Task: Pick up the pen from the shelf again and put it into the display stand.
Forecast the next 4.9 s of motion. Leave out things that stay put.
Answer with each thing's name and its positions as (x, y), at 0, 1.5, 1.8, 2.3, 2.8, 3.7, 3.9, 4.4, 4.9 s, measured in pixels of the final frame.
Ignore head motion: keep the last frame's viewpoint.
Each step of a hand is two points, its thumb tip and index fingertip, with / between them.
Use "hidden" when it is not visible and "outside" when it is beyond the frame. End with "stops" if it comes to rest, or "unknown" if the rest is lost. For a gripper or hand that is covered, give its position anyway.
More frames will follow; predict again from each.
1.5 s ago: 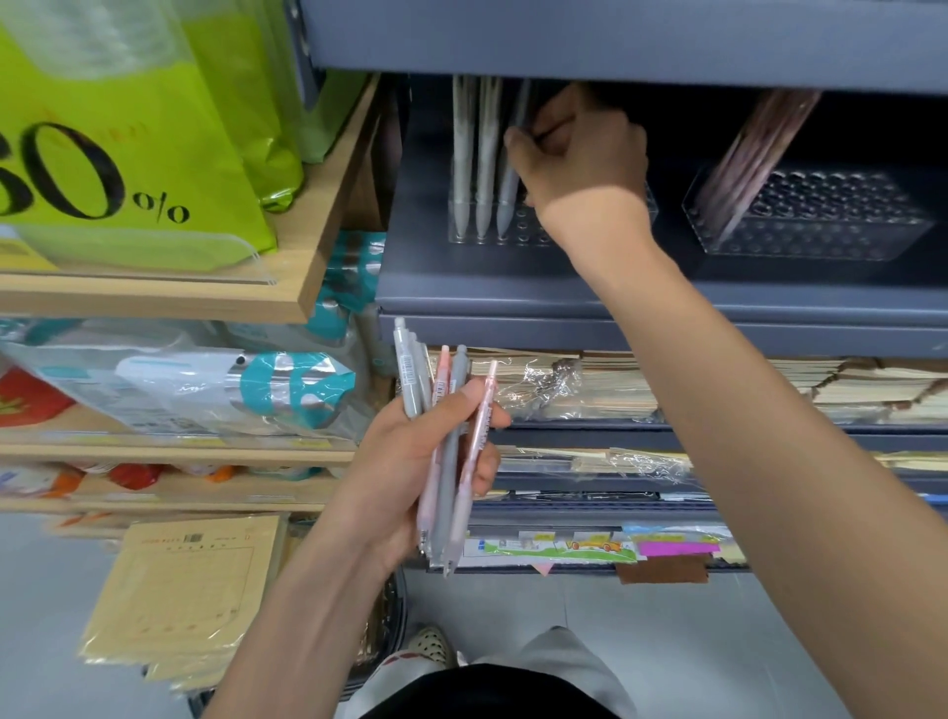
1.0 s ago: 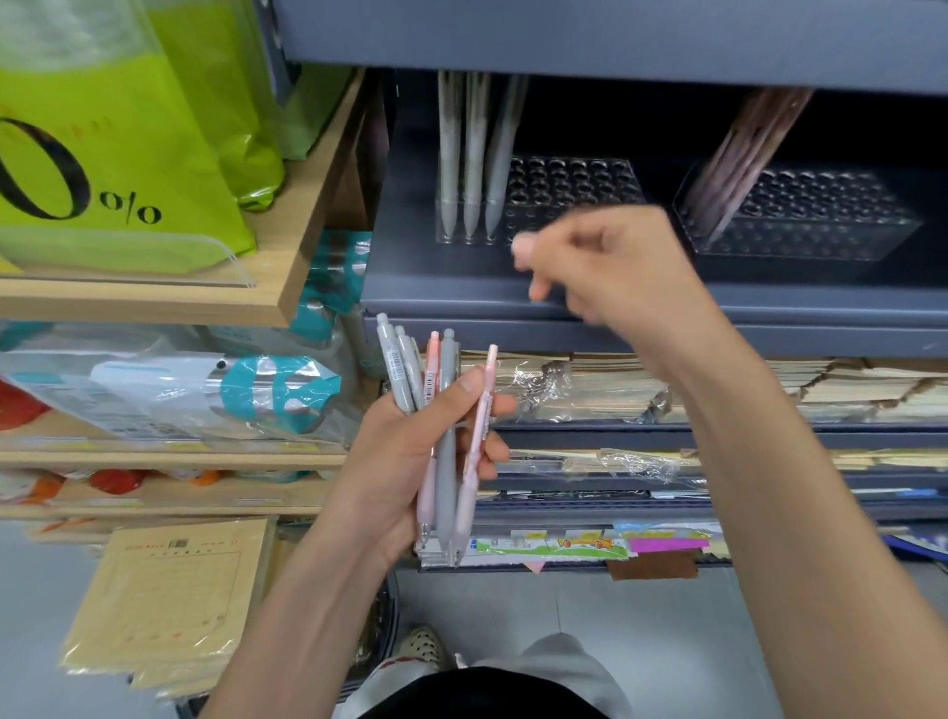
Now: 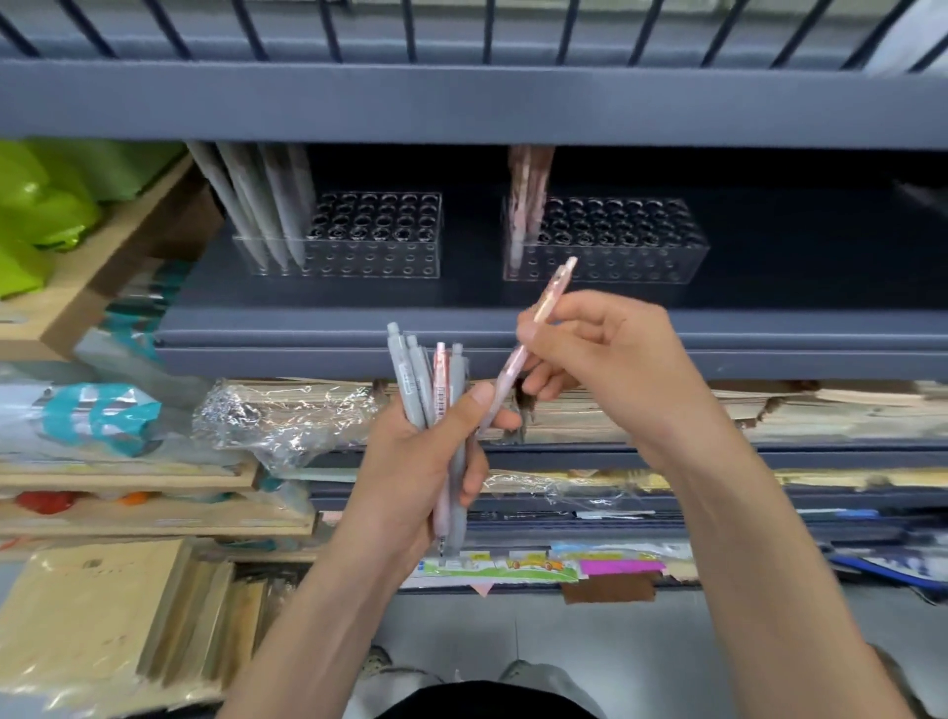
pink pen: (526, 345) (540, 211) (540, 211) (540, 211) hidden hidden hidden hidden hidden
gray pen: (458, 449) (469, 457) (504, 454) (442, 377) (385, 204) hidden hidden (324, 190) (324, 190)
pink pen: (441, 445) (452, 456) (487, 452) (400, 455) (248, 413) (190, 395) (192, 379) (280, 371) (455, 292)
light gray pen: (430, 422) (436, 430) (468, 423) (340, 412) (223, 401) (162, 392) (155, 384) (237, 372) (356, 369)
light gray pen: (413, 415) (417, 424) (453, 421) (369, 432) (208, 395) (139, 386) (136, 377) (217, 364) (340, 361)
left hand: (489, 385)/(505, 403) (469, 397)/(471, 397) (504, 393)/(521, 385) (407, 408)/(428, 430) (244, 360)/(279, 367) (177, 359)/(227, 361) (176, 350)/(214, 371) (256, 340)/(292, 364) (377, 334)/(399, 375)
right hand: (522, 328)/(519, 329) (538, 280)/(532, 289) (507, 375)/(508, 367) (460, 306)/(458, 300) (383, 218)/(381, 207) (334, 156)/(352, 136) (354, 160)/(344, 170) (307, 319)/(315, 313) (452, 298)/(458, 269)

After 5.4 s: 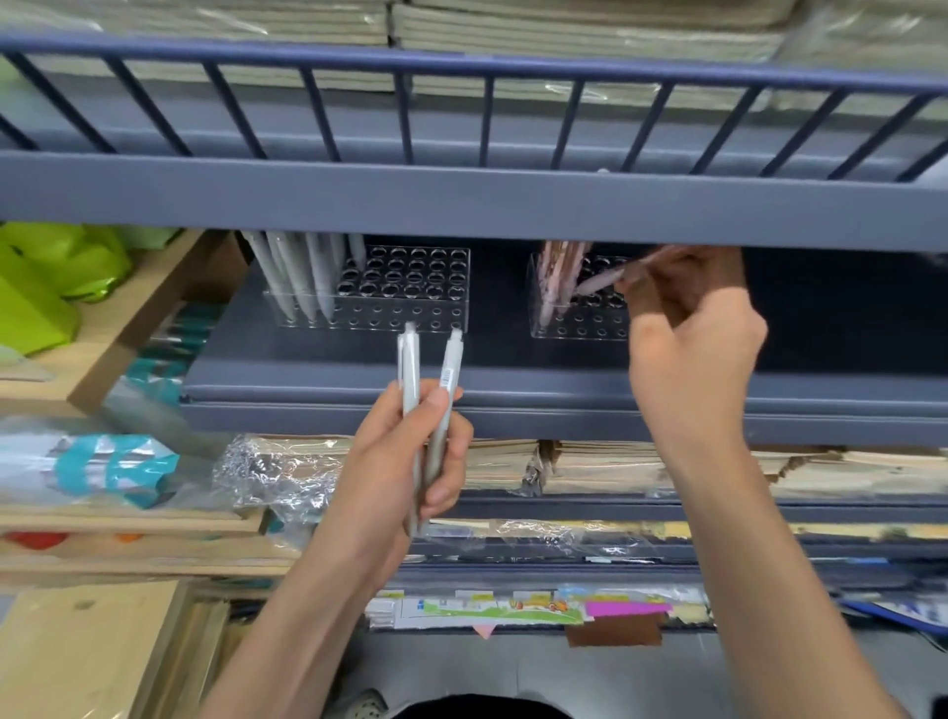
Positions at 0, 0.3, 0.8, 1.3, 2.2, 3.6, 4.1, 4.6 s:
pink pen: (630, 270) (579, 278) (564, 283) (564, 283) hidden hidden hidden hidden
light gray pen: (441, 415) (429, 417) (400, 425) (348, 427) (394, 282) hidden hidden hidden
light gray pen: (412, 420) (407, 417) (364, 428) (298, 427) (209, 439) (195, 411) (321, 267) (325, 246)
left hand: (442, 391)/(455, 402) (423, 389)/(453, 390) (393, 415)/(418, 423) (321, 422)/(345, 436) (198, 413)/(236, 440) (181, 443)/(176, 433) (273, 419)/(283, 376) (273, 417)/(285, 368)
right hand: (637, 272)/(652, 257) (595, 265)/(601, 258) (593, 278)/(611, 254) (381, 380)/(381, 380) (398, 272)/(395, 273) (226, 365)/(233, 374) (385, 255)/(369, 243) (362, 209)/(352, 233)

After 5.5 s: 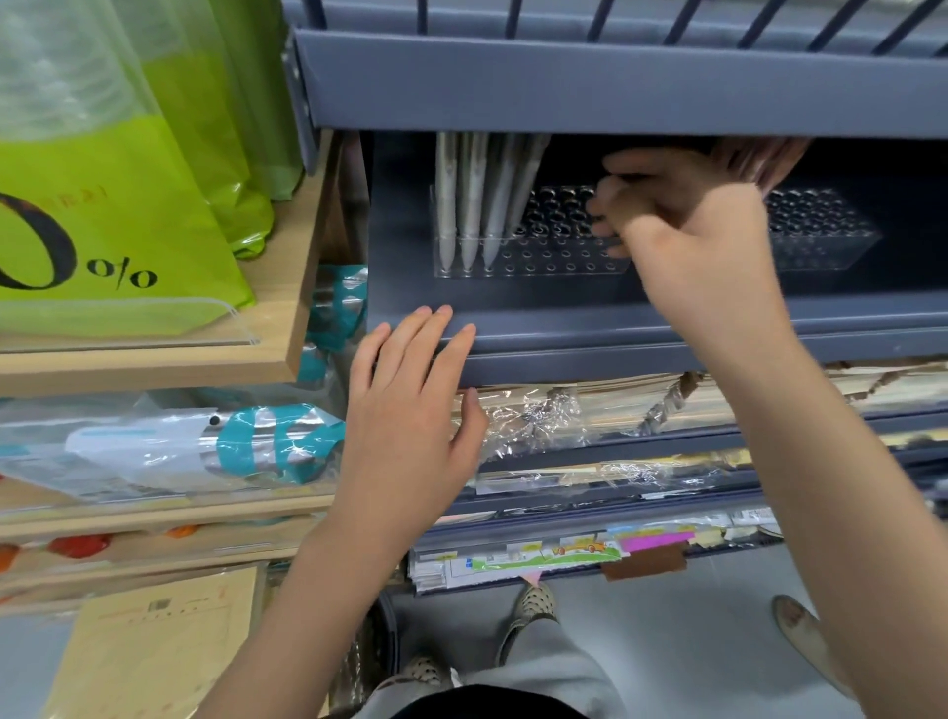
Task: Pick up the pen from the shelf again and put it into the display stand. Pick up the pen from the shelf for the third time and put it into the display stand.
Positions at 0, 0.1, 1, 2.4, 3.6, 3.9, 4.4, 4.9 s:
left hand: (465, 387)/(461, 333) (474, 385)/(472, 350) outside outside outside outside unknown
right hand: (614, 194)/(599, 175) (637, 220)/(621, 209) outside outside outside outside unknown

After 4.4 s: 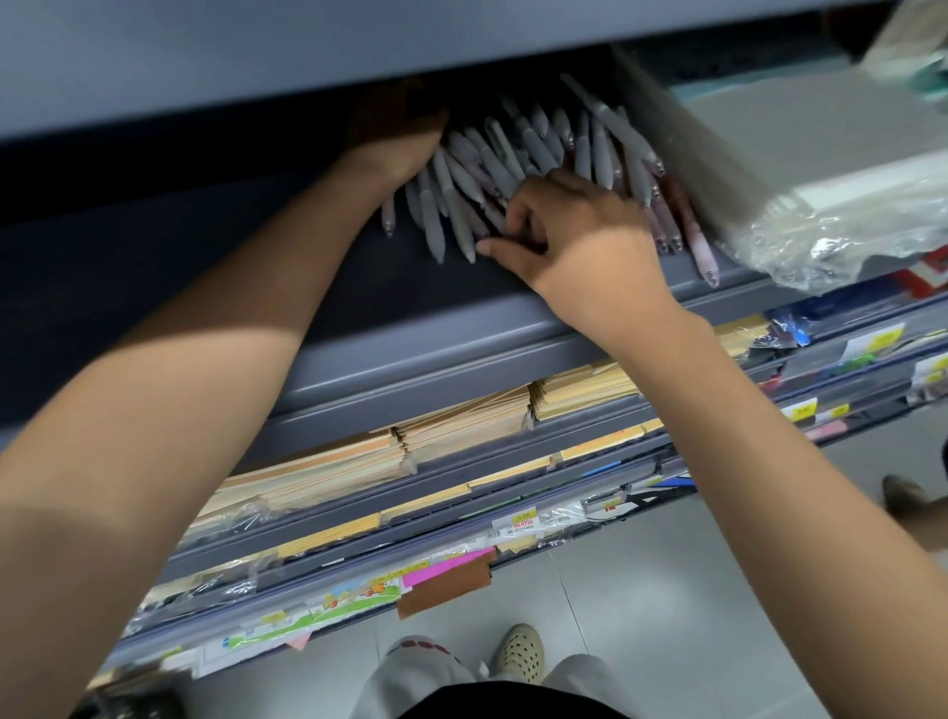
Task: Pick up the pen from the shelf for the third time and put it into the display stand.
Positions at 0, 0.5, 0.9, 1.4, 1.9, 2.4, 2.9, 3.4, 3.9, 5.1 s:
bunch of gray and pink pens: (442, 185) (441, 187) (441, 188) (435, 189) (439, 188) (448, 196) (453, 203) (431, 208) (388, 215) outside
light gray pen: hidden hidden hidden hidden hidden (519, 168) (531, 163) (537, 173) (570, 131) (399, 462)

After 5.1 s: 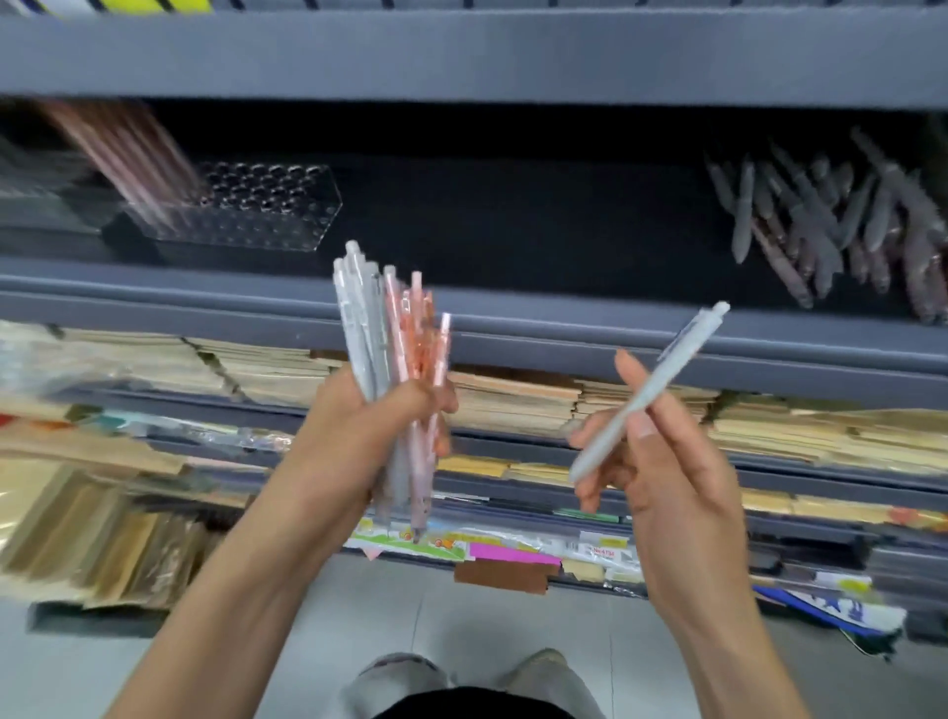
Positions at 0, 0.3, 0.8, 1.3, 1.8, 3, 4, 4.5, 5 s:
bunch of gray and pink pens: (397, 383) (72, 514) outside outside outside outside outside outside outside
light gray pen: (650, 391) (345, 446) outside outside outside outside stops
pink pen: (437, 400) (123, 523) outside outside outside outside outside (95, 176) (192, 138)
left hand: (453, 409)/(457, 379) (120, 520)/(141, 498) outside outside outside outside outside outside outside
right hand: (636, 416)/(618, 353) (371, 459)/(358, 404) outside outside outside outside outside (86, 189)/(96, 173) (203, 139)/(201, 146)

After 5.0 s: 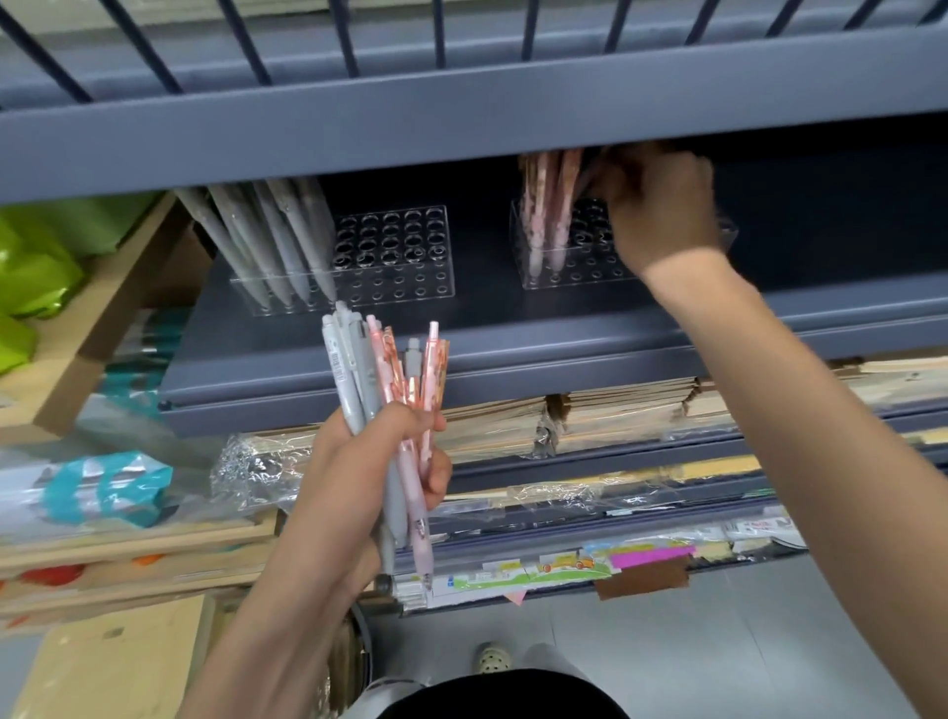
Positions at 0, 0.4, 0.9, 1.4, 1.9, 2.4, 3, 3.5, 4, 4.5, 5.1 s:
bunch of gray and pink pens: (388, 437) (390, 432) (411, 417) (400, 433) (376, 445) (373, 447) (372, 452) (282, 475) (258, 470) (229, 487) (201, 508)
pink pen: (428, 403) (437, 396) (469, 394) (626, 248) (612, 171) (581, 184) hidden hidden hidden hidden hidden
gray pen: (412, 415) (415, 408) (436, 395) (440, 414) (415, 423) (415, 429) (413, 440) (381, 391) (345, 339) (352, 193) hidden
left hand: (437, 424)/(441, 424) (437, 410)/(439, 410) (475, 408)/(466, 394) (447, 414)/(461, 398) (415, 407)/(418, 399) (421, 420)/(417, 410) (417, 437)/(415, 421) (327, 454)/(353, 455) (304, 447)/(298, 444) (258, 440)/(259, 444) (234, 461)/(254, 461)
right hand: (627, 172)/(592, 182) (587, 171)/(577, 153) (494, 361)/(483, 340) (674, 212)/(667, 209) (658, 149)/(640, 153) (613, 130)/(622, 100) (413, 395)/(414, 390) (407, 317)/(380, 317) (330, 358)/(327, 340) (387, 179)/(354, 213) (353, 190)/(353, 157)

